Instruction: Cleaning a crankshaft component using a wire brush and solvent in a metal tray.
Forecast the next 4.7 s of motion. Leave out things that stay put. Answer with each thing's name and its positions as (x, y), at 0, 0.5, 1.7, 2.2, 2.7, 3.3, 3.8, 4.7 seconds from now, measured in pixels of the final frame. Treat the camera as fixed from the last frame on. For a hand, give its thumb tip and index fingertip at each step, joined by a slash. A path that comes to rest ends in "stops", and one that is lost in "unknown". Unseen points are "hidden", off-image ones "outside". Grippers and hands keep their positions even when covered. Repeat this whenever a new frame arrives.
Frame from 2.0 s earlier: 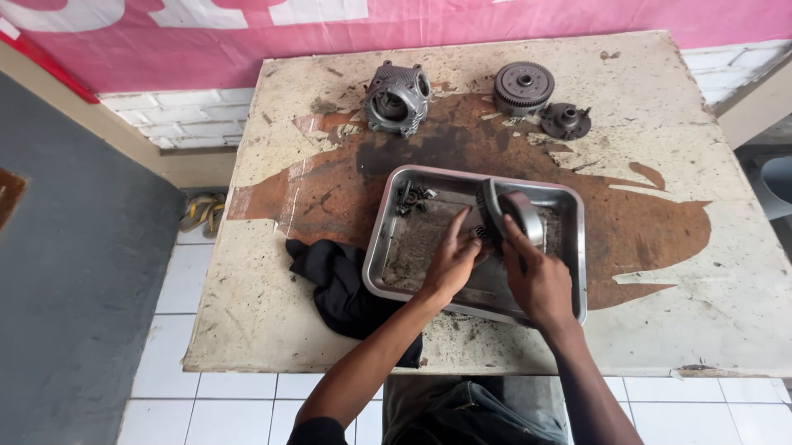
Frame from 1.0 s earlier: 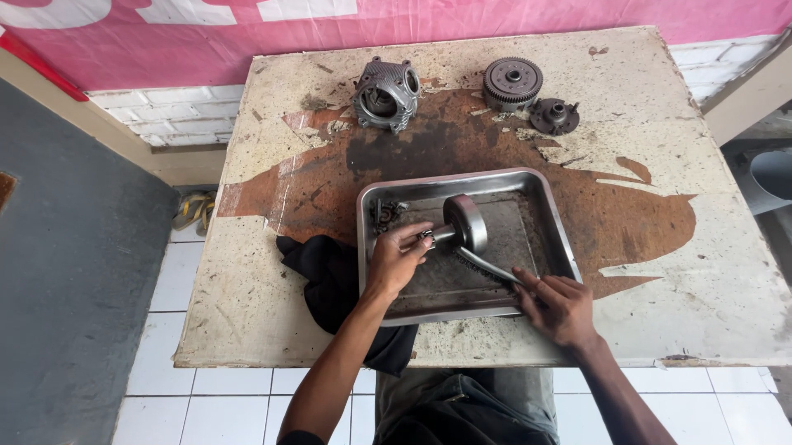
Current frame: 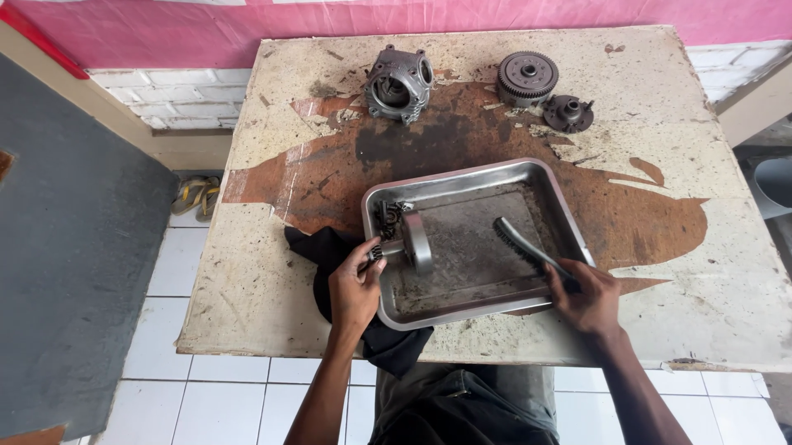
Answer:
rectangular metal tray: (476, 244) (543, 224) (575, 216) stops
steel drum with geared shaft: (412, 245) (481, 221) (514, 223) (512, 225) (508, 227) (509, 217) (509, 223) (509, 227)
wire brush with curved handle: (533, 253) (613, 223) (511, 247) (506, 253) (502, 257) (506, 237) (500, 246) (498, 250)
left hand: (385, 262)/(378, 237) (451, 240)/(449, 216) (474, 242)/(473, 220) (478, 246)/(472, 223) (472, 248)/(472, 218) (473, 235)/(473, 214) (470, 237)/(472, 215) (468, 242)/(472, 217)
right hand: (544, 269)/(549, 265) (626, 243)/(632, 239) (519, 275)/(528, 275) (517, 279)/(518, 272) (507, 284)/(512, 281) (509, 266)/(511, 248) (504, 274)/(504, 248) (502, 278)/(500, 248)

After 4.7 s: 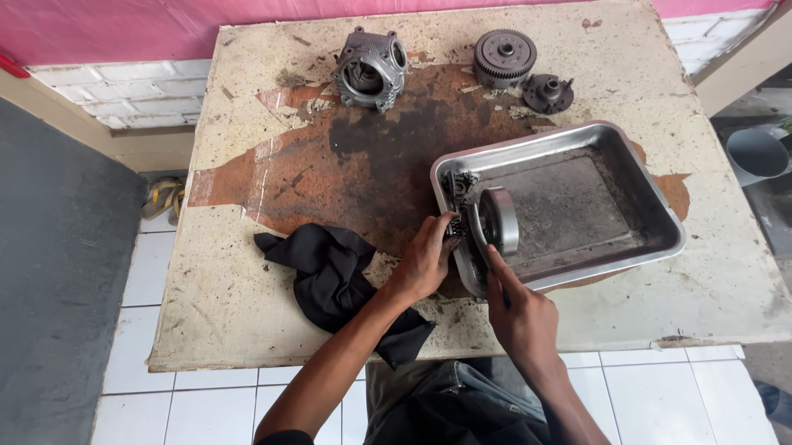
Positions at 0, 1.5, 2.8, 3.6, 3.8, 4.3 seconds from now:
wire brush with curved handle: (483, 247) (475, 223) (475, 219) (481, 237) (475, 214) (475, 221)
right hand: (489, 276)/(485, 244) (485, 260)/(482, 231) (482, 255)/(479, 226) (486, 270)/(483, 241) (481, 246)/(479, 217) (480, 254)/(479, 225)

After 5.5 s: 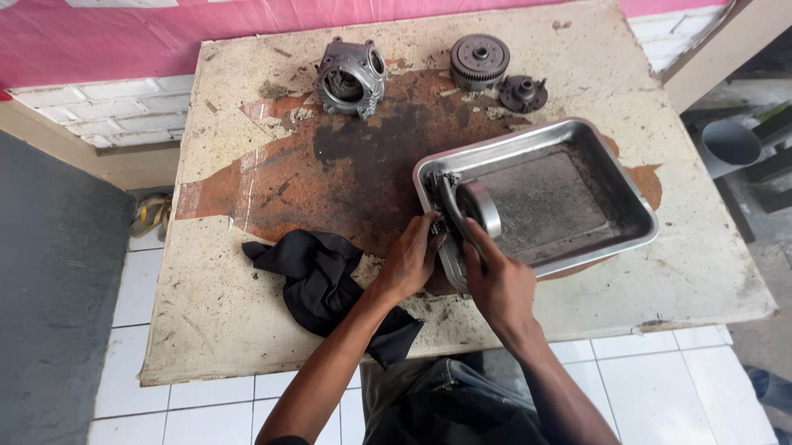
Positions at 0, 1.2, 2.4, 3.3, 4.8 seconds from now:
wire brush with curved handle: (458, 220) (483, 240) (494, 257) (460, 232) (450, 220)
right hand: (467, 250)/(463, 223) (499, 267)/(506, 256) (502, 280)/(505, 261) (475, 270)/(470, 241) (464, 259)/(461, 224)

